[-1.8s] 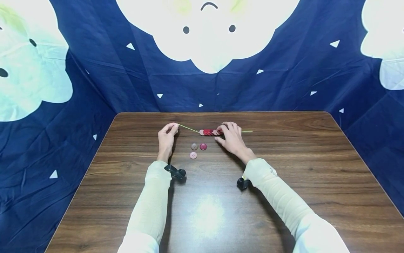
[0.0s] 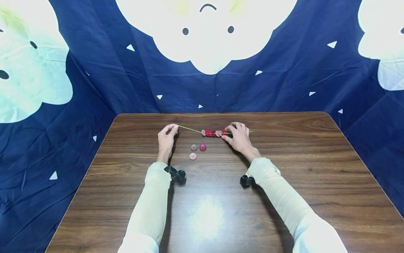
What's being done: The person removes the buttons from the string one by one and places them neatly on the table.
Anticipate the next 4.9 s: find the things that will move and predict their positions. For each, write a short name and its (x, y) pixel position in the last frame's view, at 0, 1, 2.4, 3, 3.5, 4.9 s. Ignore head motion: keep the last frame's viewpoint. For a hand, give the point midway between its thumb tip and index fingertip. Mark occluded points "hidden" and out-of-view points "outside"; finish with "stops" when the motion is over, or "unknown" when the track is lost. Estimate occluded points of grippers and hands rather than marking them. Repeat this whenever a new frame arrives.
red button: (225, 132) (231, 132) (240, 131) (243, 131) (246, 130) (254, 130)
right hand: (219, 134) (226, 133) (235, 132) (238, 132) (241, 131) (249, 131)

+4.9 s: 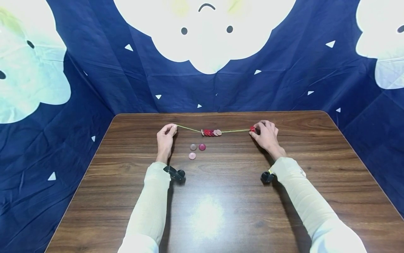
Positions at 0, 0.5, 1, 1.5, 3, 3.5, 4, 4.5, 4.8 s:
red button: (252, 129) (255, 129) (252, 129) (234, 132) (203, 153) stops
right hand: (248, 130) (250, 130) (247, 130) (229, 134) (198, 156) (198, 155) (207, 140) (210, 133) (209, 132)

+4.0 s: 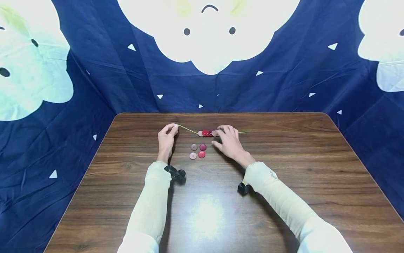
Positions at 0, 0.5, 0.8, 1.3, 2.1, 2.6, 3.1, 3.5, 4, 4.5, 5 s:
pink button: (218, 133) (218, 133) (216, 133) (219, 134) (227, 133) (231, 133) (235, 132) (237, 132) (241, 131) (244, 131) (246, 131)
right hand: (208, 140) (211, 133) (210, 132) (213, 134) (220, 134) (225, 133) (228, 133) (231, 134) (235, 133) (238, 133) (241, 132)

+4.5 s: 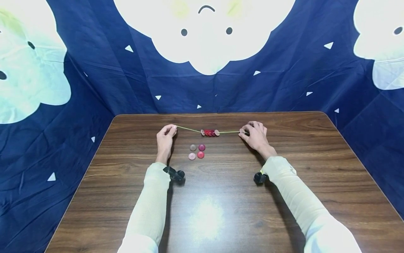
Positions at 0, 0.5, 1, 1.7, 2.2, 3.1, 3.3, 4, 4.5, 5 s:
pink button: (242, 131) (245, 130) (249, 130) (252, 130) (242, 131) (218, 140) (214, 143) (209, 147) stops
right hand: (236, 133) (239, 132) (243, 131) (247, 131) (237, 132) (212, 142) (208, 145) (204, 147) (204, 147) (209, 136)

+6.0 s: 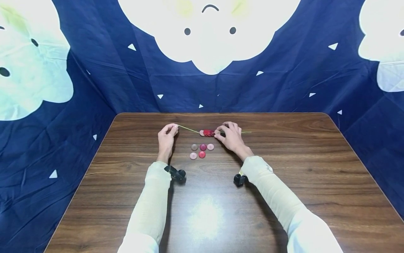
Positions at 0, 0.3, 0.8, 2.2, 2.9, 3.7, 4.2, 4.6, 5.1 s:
pink button: (217, 132) (220, 132) (224, 132) (235, 130) (242, 130) (246, 129) (250, 130) (252, 130) (255, 130)
right hand: (211, 134) (213, 133) (217, 133) (229, 132) (235, 131) (241, 131) (245, 131) (247, 131) (250, 131)

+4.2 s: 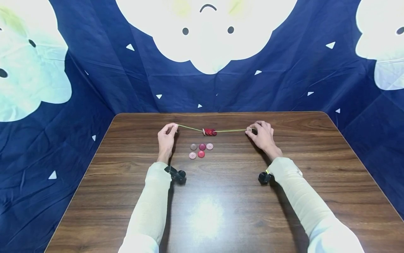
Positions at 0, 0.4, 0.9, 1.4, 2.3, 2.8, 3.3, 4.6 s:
pink button: (249, 129) (251, 129) (254, 129) (256, 129) (237, 134) (222, 142) (213, 150) (210, 154)
right hand: (243, 130) (246, 130) (248, 130) (251, 130) (231, 135) (216, 144) (208, 151) (206, 147)

